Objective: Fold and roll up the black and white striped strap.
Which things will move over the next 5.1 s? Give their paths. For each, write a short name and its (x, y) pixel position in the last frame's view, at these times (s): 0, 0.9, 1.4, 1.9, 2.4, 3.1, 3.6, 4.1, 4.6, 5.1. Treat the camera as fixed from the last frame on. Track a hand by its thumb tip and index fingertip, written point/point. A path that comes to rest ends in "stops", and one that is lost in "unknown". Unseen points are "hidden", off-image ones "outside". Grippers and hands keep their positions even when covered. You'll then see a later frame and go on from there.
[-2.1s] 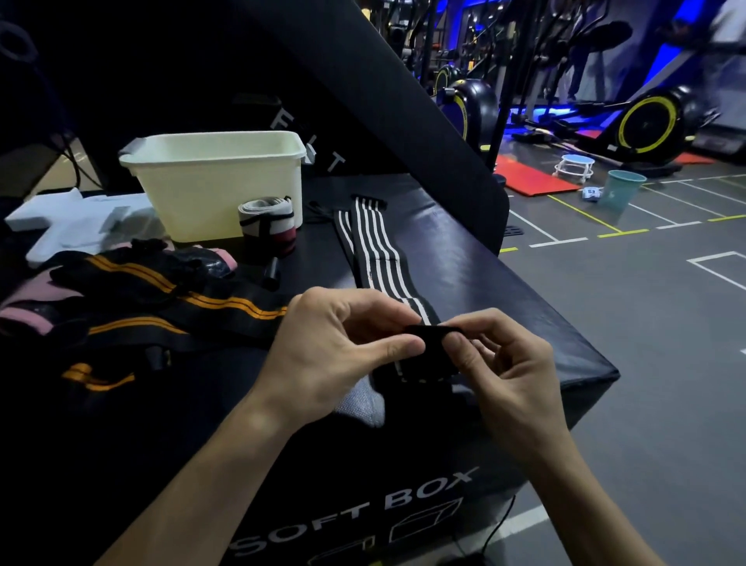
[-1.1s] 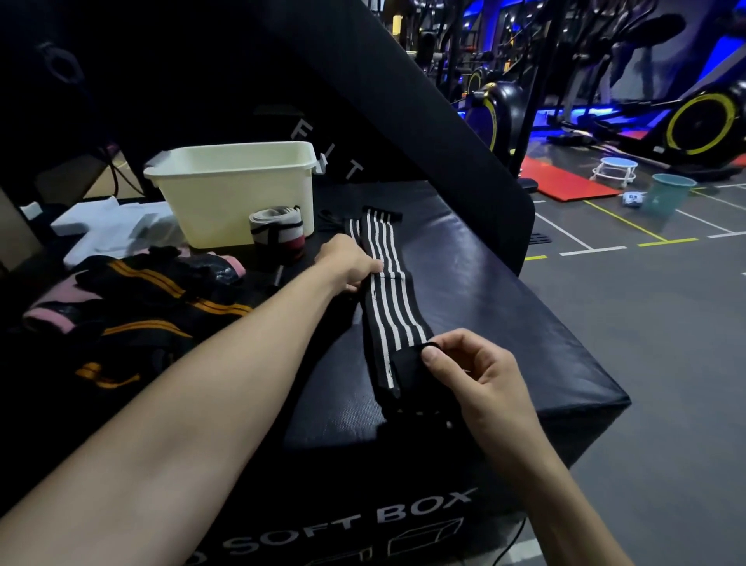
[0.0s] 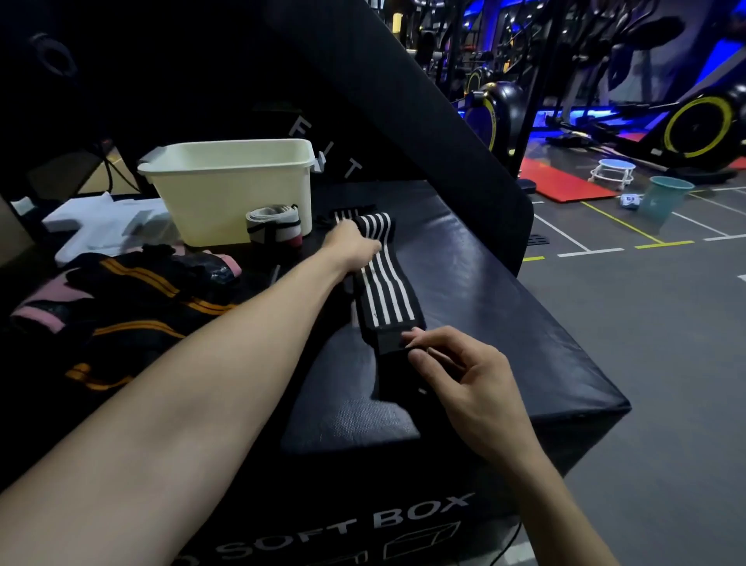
black and white striped strap: (382, 284) (368, 302) stops
left hand: (374, 247)/(363, 249) (372, 395)/(372, 385) (371, 406)/(371, 399) (369, 412)/(372, 402) (371, 415)/(371, 406) (368, 409)/(366, 402) (367, 412)/(376, 408) (376, 409)/(383, 405) (388, 395)/(385, 388) (384, 392)/(378, 394)
right hand: (413, 357)/(409, 354) (401, 394)/(395, 381) (400, 407)/(407, 403) (389, 411)/(395, 405) (383, 413)/(397, 416) (386, 424)/(394, 419) (386, 422)/(396, 422) (401, 402)/(408, 407) (397, 395)/(415, 410) (391, 405)/(406, 403)

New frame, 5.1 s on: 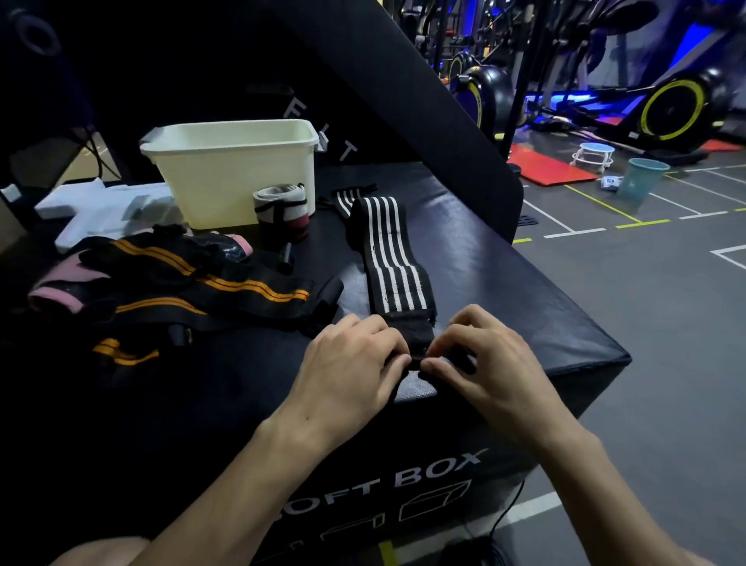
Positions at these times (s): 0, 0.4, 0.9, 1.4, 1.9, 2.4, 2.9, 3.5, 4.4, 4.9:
left hand: (409, 352)/(403, 355) (417, 340)/(400, 353) (418, 355)/(405, 351) (417, 348)/(403, 348) (426, 360)/(410, 346) (422, 343)/(409, 340) (418, 330)/(412, 336) (414, 319)/(410, 326) (412, 305)/(404, 314) (427, 321)/(442, 320)
right hand: (417, 363)/(430, 362) (417, 350)/(441, 366) (418, 358)/(434, 358) (424, 346)/(434, 352) (420, 344)/(446, 354) (421, 355)/(426, 346) (425, 326)/(427, 337) (417, 336)/(423, 333) (414, 340)/(409, 307) (432, 350)/(417, 328)

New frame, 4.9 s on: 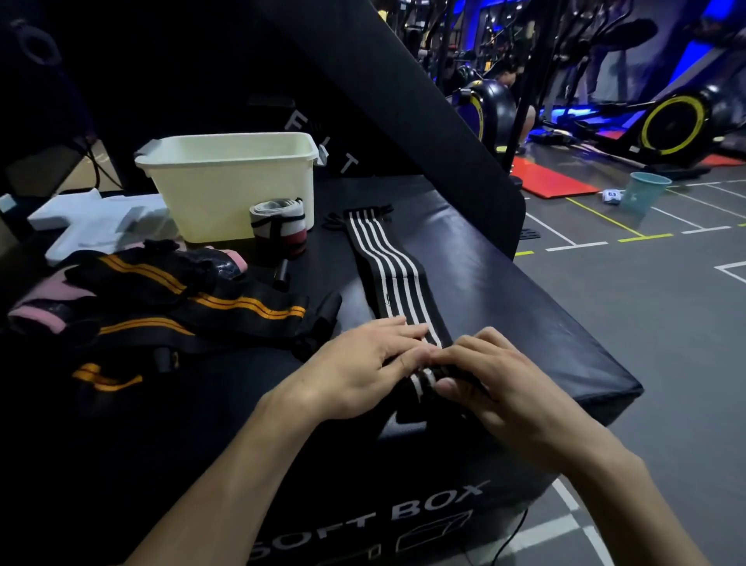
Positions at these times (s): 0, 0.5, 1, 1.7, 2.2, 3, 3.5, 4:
black and white striped strap: (406, 303) (418, 330) (416, 324) (414, 327) (409, 322) (406, 321) (407, 332) (403, 307)
left hand: (428, 348)/(444, 346) (437, 318)/(447, 314) (434, 320)/(444, 311) (445, 315)/(443, 309) (428, 294)/(426, 272) (425, 290)/(431, 295) (439, 311)/(442, 300) (422, 309)/(434, 302)
right hand: (433, 381)/(417, 356) (436, 383)/(424, 368) (437, 368)/(425, 367) (431, 352)/(423, 364) (423, 344)/(408, 342) (411, 363)/(406, 335) (409, 353)/(419, 359) (409, 330)/(410, 327)

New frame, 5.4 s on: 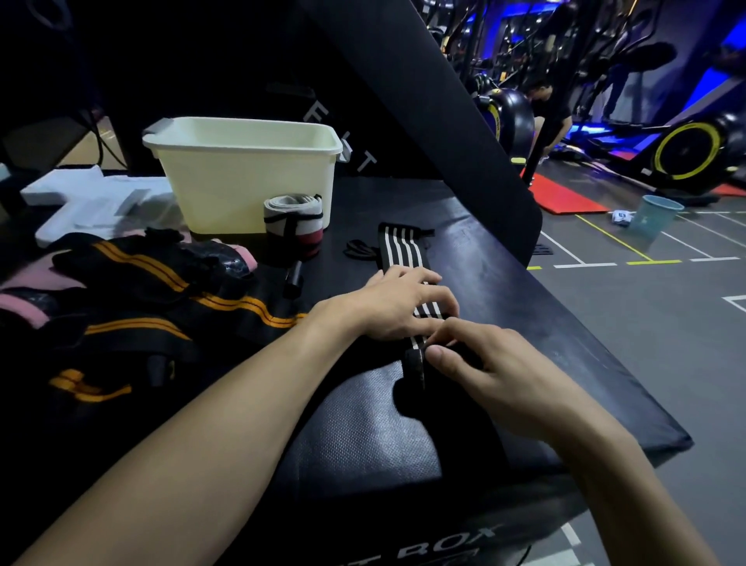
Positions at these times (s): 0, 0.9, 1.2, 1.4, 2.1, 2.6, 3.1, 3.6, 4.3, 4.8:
black and white striped strap: (422, 321) (420, 322) (440, 349) (436, 349) (442, 329) (445, 319) (476, 316) (476, 328) (506, 329) (506, 321)
left hand: (447, 325)/(454, 317) (417, 311)/(435, 305) (428, 339)/(441, 327) (429, 340)/(441, 329) (428, 325)/(436, 319) (404, 315)/(441, 277) (468, 312)/(474, 284) (506, 302)/(487, 297) (501, 301)/(507, 282) (503, 300)/(512, 261)
right hand: (426, 350)/(427, 359) (438, 378)/(430, 329) (437, 361)/(427, 339) (435, 355)/(422, 343) (416, 348)/(431, 337) (437, 351)/(436, 298) (496, 307)/(471, 302) (499, 320)/(480, 306) (535, 319)/(498, 296) (547, 300)/(497, 289)

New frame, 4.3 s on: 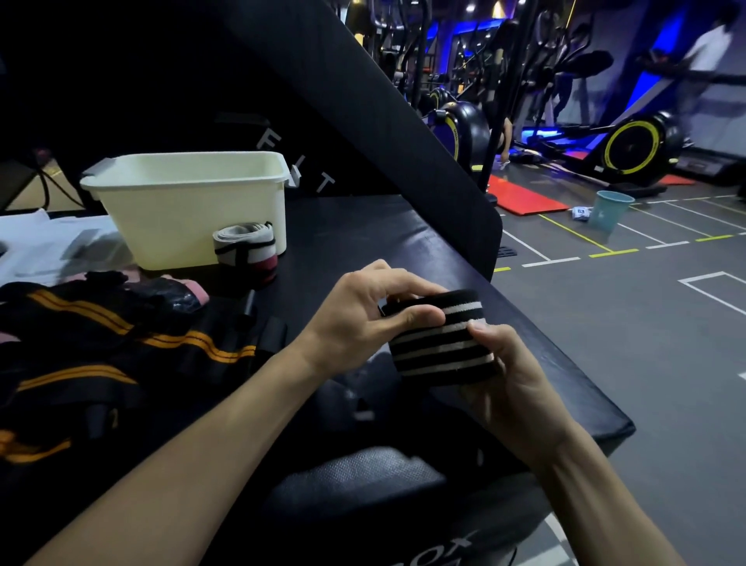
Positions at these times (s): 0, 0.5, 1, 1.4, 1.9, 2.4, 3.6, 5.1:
black and white striped strap: (443, 340) (446, 331) (440, 334) (453, 325) (428, 338) (428, 332) (463, 319) (426, 309)
left hand: (437, 314)/(443, 294) (440, 312)/(447, 274) (440, 315)/(449, 280) (435, 308)/(444, 275) (435, 310)/(433, 292) (435, 303)/(431, 292) (409, 277)/(427, 302) (405, 275)/(417, 280)
right hand: (468, 328)/(428, 310) (479, 308)/(436, 301) (467, 307)/(432, 308) (488, 311)/(443, 302) (441, 325)/(424, 316) (438, 315)/(424, 314) (440, 333)/(463, 279) (427, 318)/(449, 265)

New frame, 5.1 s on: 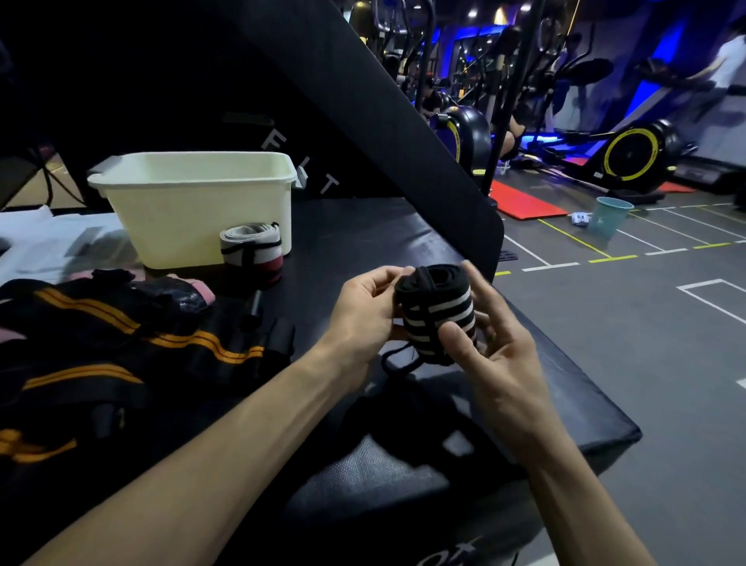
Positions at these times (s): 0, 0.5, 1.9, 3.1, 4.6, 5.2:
black and white striped strap: (436, 313) (443, 308) (448, 344) (437, 329) (413, 345) (407, 311)
left hand: (415, 279)/(427, 284) (407, 270)/(416, 293) (439, 299)/(435, 317) (442, 294)/(440, 300) (427, 311)/(425, 337) (405, 279)/(425, 303)
right hand: (440, 322)/(460, 269) (431, 317)/(450, 278) (427, 369)/(432, 325) (436, 326)/(438, 292) (451, 303)/(455, 325) (449, 305)/(439, 304)

